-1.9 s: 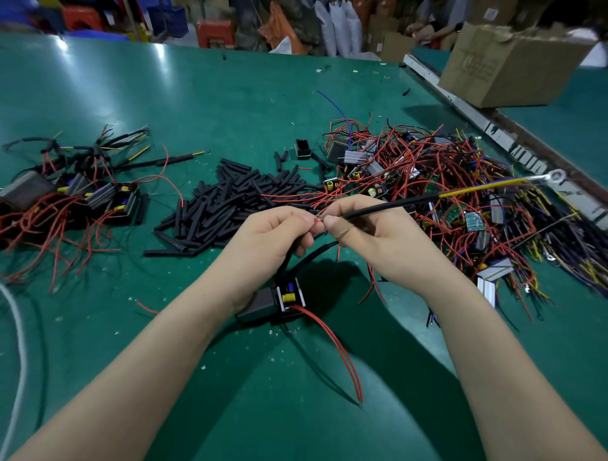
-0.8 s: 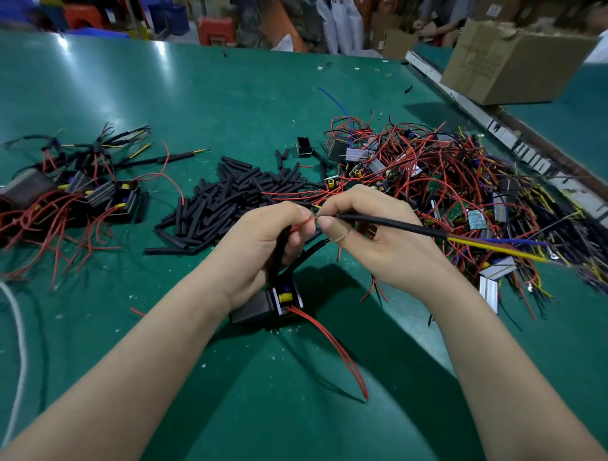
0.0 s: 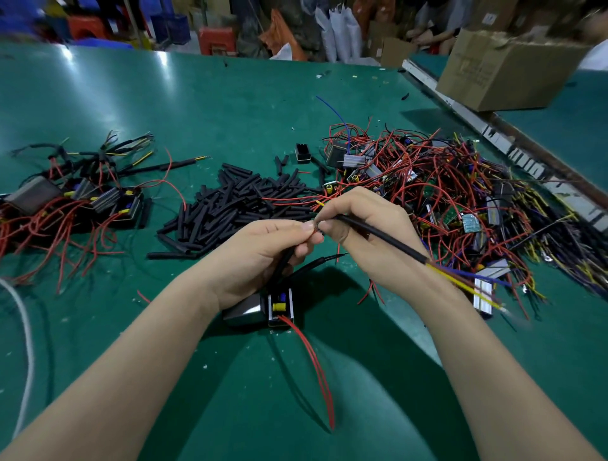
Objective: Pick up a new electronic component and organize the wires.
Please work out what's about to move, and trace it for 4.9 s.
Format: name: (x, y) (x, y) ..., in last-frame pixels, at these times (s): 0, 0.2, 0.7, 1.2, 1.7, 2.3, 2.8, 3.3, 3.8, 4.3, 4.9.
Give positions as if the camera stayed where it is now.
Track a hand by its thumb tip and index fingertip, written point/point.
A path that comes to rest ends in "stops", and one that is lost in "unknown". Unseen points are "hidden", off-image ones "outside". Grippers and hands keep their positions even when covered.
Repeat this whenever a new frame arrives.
grey driver module with red wires: (260, 309) (260, 308) (277, 302) (278, 299) (279, 301) (289, 304) (292, 305) (287, 292) (287, 286) (284, 304) (277, 300)
black sleeved cable with ring terminal: (413, 254) (397, 257) (393, 241) (397, 228) (396, 239) (397, 251) (398, 230) (425, 213) (431, 241) (411, 277) (405, 257)
left hand: (318, 228)/(325, 246) (312, 223)/(318, 236) (316, 231)/(316, 217) (315, 226)/(314, 219) (313, 223)/(314, 217) (306, 211)/(316, 212) (308, 218)/(313, 217) (313, 218)/(320, 216) (318, 218)/(325, 218) (314, 220)/(327, 222) (308, 212)/(317, 217)
right hand: (320, 218)/(318, 218) (322, 221)/(320, 221) (322, 218)/(319, 223) (320, 221)/(319, 224) (319, 217)/(318, 222) (318, 214)/(318, 210) (312, 218)/(317, 226) (320, 212)/(319, 226) (323, 222)/(325, 224) (320, 222)/(331, 223) (319, 217)/(313, 214)

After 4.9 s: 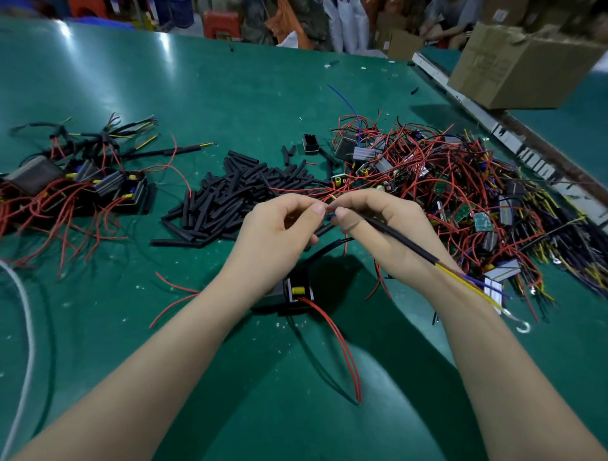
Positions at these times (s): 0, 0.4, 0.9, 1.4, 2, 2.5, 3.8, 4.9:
grey driver module with red wires: (287, 293) (290, 291) (282, 295) (277, 298) (271, 290) (280, 289) (283, 286) (298, 278)
black sleeved cable with ring terminal: (423, 254) (404, 263) (430, 242) (402, 274) (398, 279) (446, 221) (443, 223) (451, 214)
left hand: (322, 204)/(332, 210) (319, 209)/(321, 211) (318, 213)/(318, 221) (320, 204)/(332, 233) (325, 214)/(327, 223) (330, 219)/(329, 222) (348, 255)/(333, 203) (338, 221)/(347, 219)
right hand: (334, 209)/(329, 206) (330, 216)/(327, 212) (326, 224)/(330, 229) (337, 216)/(336, 213) (339, 219)/(333, 215) (338, 222)/(337, 238) (344, 210)/(349, 191) (356, 207)/(354, 195)

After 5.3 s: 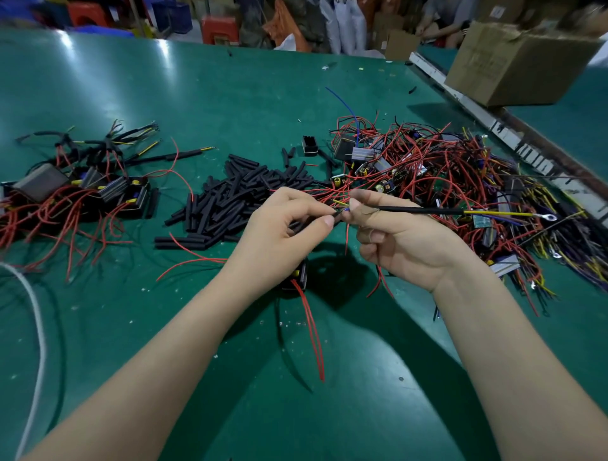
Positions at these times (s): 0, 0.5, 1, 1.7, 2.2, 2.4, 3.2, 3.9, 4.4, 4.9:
grey driver module with red wires: (295, 277) (295, 279) (297, 270) (289, 279) (283, 285) (283, 283) (277, 285) (272, 285) (263, 284) (261, 291)
black sleeved cable with ring terminal: (445, 212) (438, 217) (438, 219) (434, 218) (435, 196) (439, 187) (402, 280) (395, 289) (381, 306) (388, 299)
left hand: (329, 218)/(341, 214) (322, 211)/(327, 203) (323, 207)/(330, 199) (324, 204)/(328, 202) (323, 212)/(330, 211) (322, 208)/(329, 215) (324, 206)/(326, 220) (320, 213)/(321, 224) (317, 216)/(316, 228) (314, 216)/(314, 228)
right hand: (351, 209)/(347, 194) (345, 204)/(348, 191) (339, 198)/(351, 186) (336, 203)/(343, 190) (336, 207)/(350, 185) (328, 209)/(348, 176) (331, 211)/(334, 210) (330, 213)/(326, 208) (327, 214)/(325, 213) (319, 212)/(325, 214)

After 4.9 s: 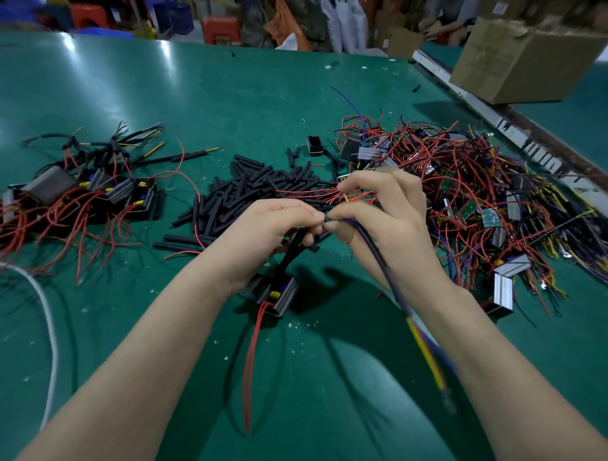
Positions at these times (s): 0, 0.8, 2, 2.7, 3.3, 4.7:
grey driver module with red wires: (271, 292) (270, 289) (271, 290) (276, 286) (276, 288) (271, 274)
black sleeved cable with ring terminal: (399, 299) (403, 286) (403, 282) (419, 260) (411, 260) (437, 220)
left hand: (323, 216)/(324, 229) (318, 208)/(322, 236) (327, 205)/(327, 227) (330, 213)/(333, 216) (337, 214)/(344, 226) (324, 226)/(321, 211)
right hand: (328, 213)/(334, 214) (331, 216)/(336, 214) (331, 210)/(335, 212) (332, 207)/(333, 214) (336, 204)/(341, 216) (339, 196)/(335, 228)

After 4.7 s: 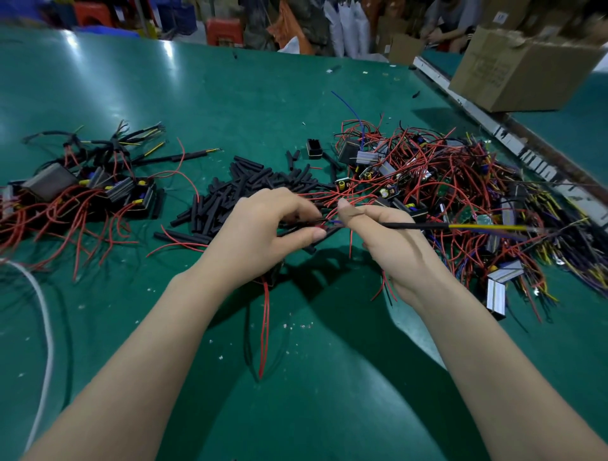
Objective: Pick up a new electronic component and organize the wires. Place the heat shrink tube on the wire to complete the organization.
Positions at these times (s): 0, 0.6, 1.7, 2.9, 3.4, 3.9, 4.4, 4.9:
grey driver module with red wires: (269, 276) (272, 219) hidden (64, 185) stops
black sleeved cable with ring terminal: (432, 226) (382, 116) (191, 154) (172, 150) stops
left hand: (323, 229)/(319, 215) (275, 183)/(282, 202) (143, 136)/(116, 124) (310, 203)/(322, 200) (366, 248)/(372, 236) (352, 232)/(363, 220) (332, 221)/(346, 215) (330, 223)/(347, 219)
right hand: (337, 200)/(333, 232) (296, 62)/(290, 71) (227, 152)/(236, 144) (464, 96)/(465, 73) (399, 202)/(405, 191) (563, 59)/(549, 35) (476, 118)/(482, 115) (474, 198)/(497, 194)

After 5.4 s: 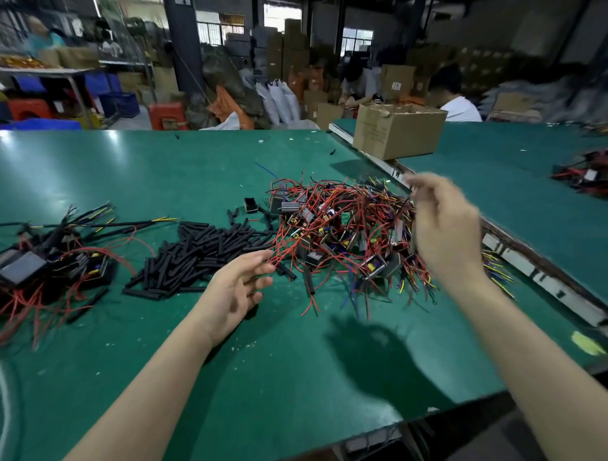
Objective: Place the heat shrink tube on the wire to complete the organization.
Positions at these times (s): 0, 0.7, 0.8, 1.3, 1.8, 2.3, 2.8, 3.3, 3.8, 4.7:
silver driver module with red wires: (369, 292) (334, 285) (330, 301) (292, 296) (263, 299) (282, 318) (289, 316) (342, 313) (285, 278) (263, 333)
small circuit board with red wires: hidden hidden hidden hidden hidden (357, 239) (344, 249) (361, 248) (261, 190) (276, 281)
tangle of red-wired components: (342, 228) (350, 211) (350, 211) (350, 211) (345, 232) (346, 224) (348, 220) (340, 213) (334, 228) (336, 232)
left hand: (260, 259)/(274, 254) (305, 224)/(334, 249) (322, 227)/(341, 252) (318, 220)/(332, 237) (291, 224)/(302, 237) (342, 257)/(347, 267) (306, 221)/(322, 232) (338, 220)/(355, 237) (227, 177)/(236, 185) (251, 247)/(262, 254)
right hand: (428, 191)/(412, 179) (306, 236)/(298, 241) (320, 240)/(313, 250) (344, 254)/(364, 236) (354, 214)/(345, 219) (349, 209)/(349, 212) (343, 244)/(340, 245) (343, 218)/(343, 221) (362, 210)/(364, 219) (317, 223)/(296, 215)

